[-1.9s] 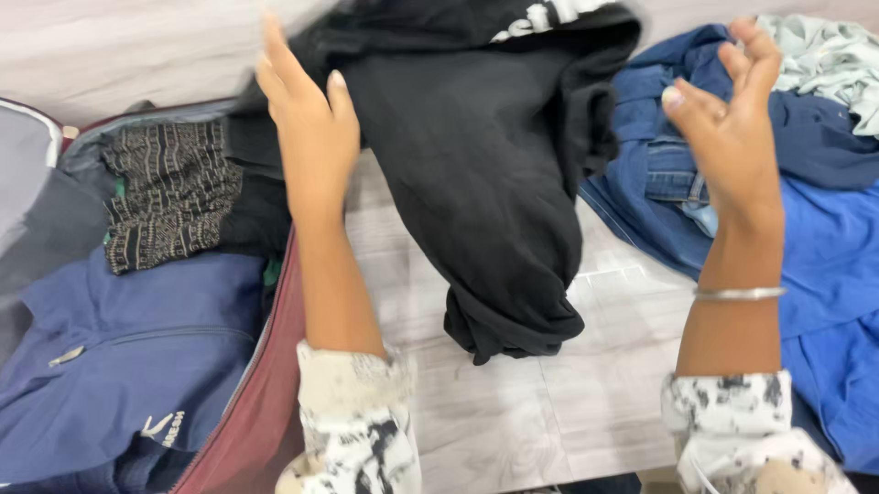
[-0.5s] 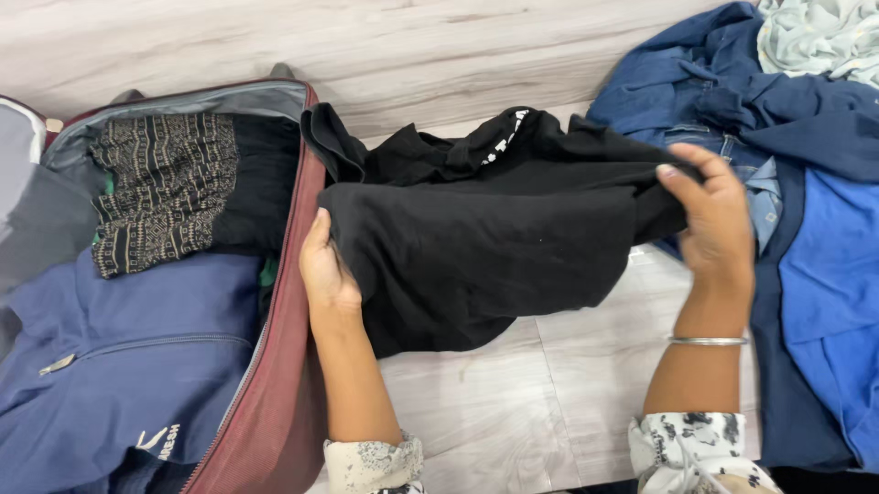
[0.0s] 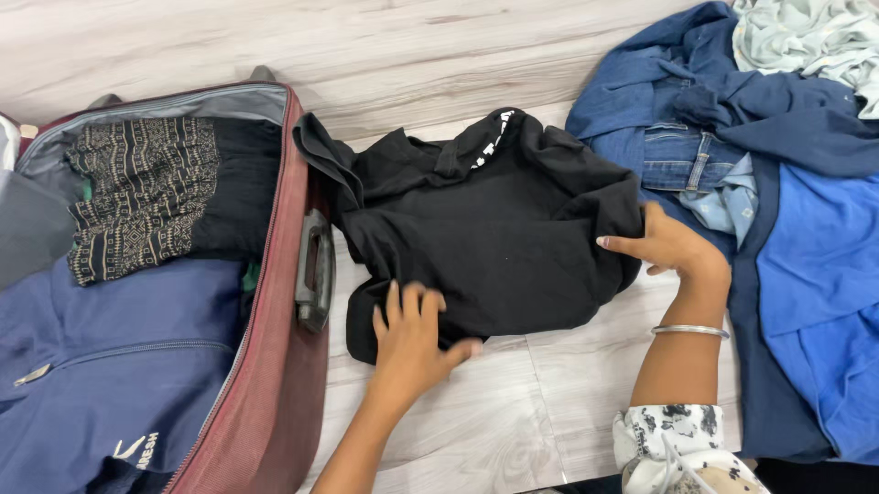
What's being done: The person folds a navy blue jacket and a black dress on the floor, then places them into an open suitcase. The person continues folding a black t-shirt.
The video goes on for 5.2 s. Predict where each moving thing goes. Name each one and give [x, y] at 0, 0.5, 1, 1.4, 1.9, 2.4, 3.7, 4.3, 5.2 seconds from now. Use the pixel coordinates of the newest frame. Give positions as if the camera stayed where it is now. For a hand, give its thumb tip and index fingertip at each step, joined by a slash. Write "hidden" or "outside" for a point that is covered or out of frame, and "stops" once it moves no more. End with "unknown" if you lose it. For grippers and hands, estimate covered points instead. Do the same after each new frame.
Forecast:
black t-shirt with white lettering: [483, 236] [505, 240] [497, 294] [493, 282] [492, 289] [498, 291] [500, 283] [501, 286] [513, 286]
left hand: [464, 329]/[436, 296] [330, 277]/[340, 279] [410, 260]/[407, 261] [402, 253]/[393, 231] [664, 408]/[682, 390] [440, 255]/[430, 230] [420, 270]/[413, 255] [413, 278]/[419, 257] [381, 264]/[359, 254]
right hand: [603, 242]/[626, 202] [710, 171]/[685, 151] [670, 209]/[680, 182] [627, 221]/[645, 192] [657, 227]/[668, 196] [538, 212]/[540, 188] [662, 105]/[698, 63] [512, 194]/[516, 166] [431, 265]/[427, 231]

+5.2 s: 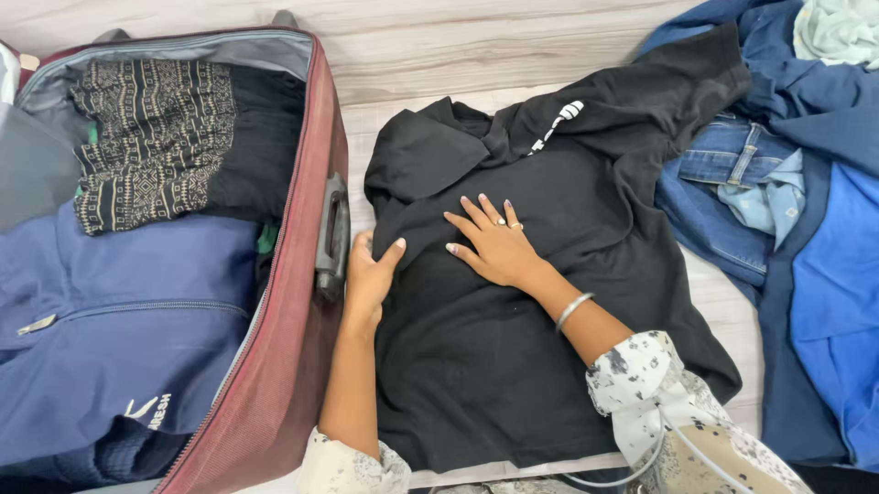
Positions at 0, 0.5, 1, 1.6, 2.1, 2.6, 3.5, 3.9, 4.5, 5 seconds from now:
black t-shirt with white lettering: [536, 274] [529, 277] [528, 277] [522, 268] [544, 286] [555, 296] [545, 282] [523, 279] [528, 247] [530, 243]
left hand: [400, 240]/[377, 227] [408, 244]/[408, 246] [569, 373]/[585, 340] [670, 440]/[699, 407] [527, 311]/[532, 281] [463, 304]/[461, 285] [443, 184]/[424, 165] [426, 181]/[417, 175] [370, 164]/[370, 163] [385, 161]/[378, 161]
right hand: [452, 245]/[450, 209] [452, 247]/[451, 212] [476, 241]/[473, 205] [551, 208]/[542, 185] [574, 224]/[571, 192] [480, 223]/[494, 195] [493, 180]/[494, 168] [509, 130]/[530, 128] [466, 111]/[465, 102] [435, 125]/[441, 100]

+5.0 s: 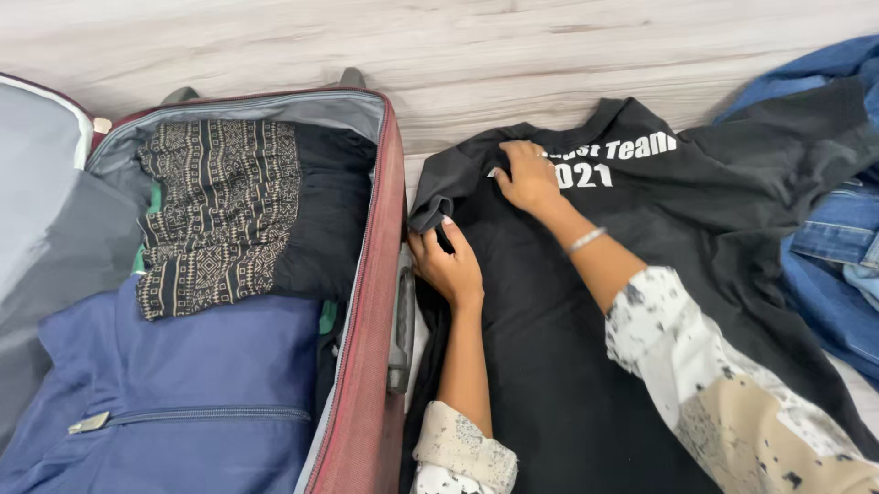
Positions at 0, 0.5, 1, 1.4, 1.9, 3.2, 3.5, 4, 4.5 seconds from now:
black t-shirt with white lettering: [611, 316] [596, 311] [599, 311] [628, 323] [685, 334] [650, 338] [663, 352] [688, 354] [692, 347]
left hand: [447, 224]/[437, 221] [441, 226]/[432, 219] [433, 224]/[427, 219] [426, 207]/[421, 198] [636, 146]/[632, 143] [521, 367]/[506, 319] [485, 414]/[449, 368] outside outside
right hand: [495, 176]/[502, 149] [479, 172]/[488, 166] [479, 213]/[487, 181] [502, 294]/[512, 249] [512, 307]/[513, 259] [527, 254]/[534, 241] [514, 240]/[530, 237] [558, 210]/[579, 177] [567, 212]/[591, 174]

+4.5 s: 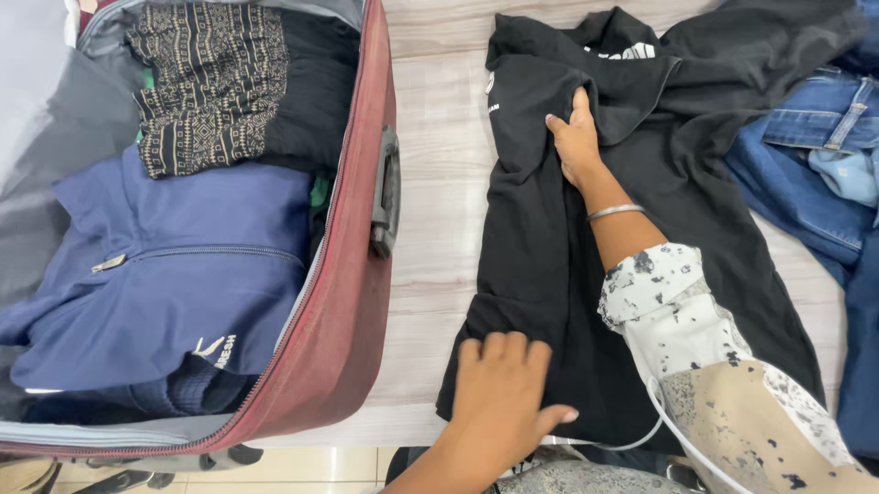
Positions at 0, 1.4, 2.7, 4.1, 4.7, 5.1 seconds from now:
black t-shirt with white lettering: [639, 226] [635, 247] [600, 223] [596, 213] [610, 236] [622, 257]
left hand: [557, 424]/[530, 378] [505, 222]/[512, 203] [500, 123]/[479, 81] [476, 77]/[454, 60] [482, 141]/[484, 115] [491, 130]/[490, 105]
right hand: [545, 119]/[570, 82] [515, 173]/[522, 136] [565, 93]/[576, 86] [482, 174]/[486, 138] [492, 181]/[506, 142] [509, 239]/[522, 189]

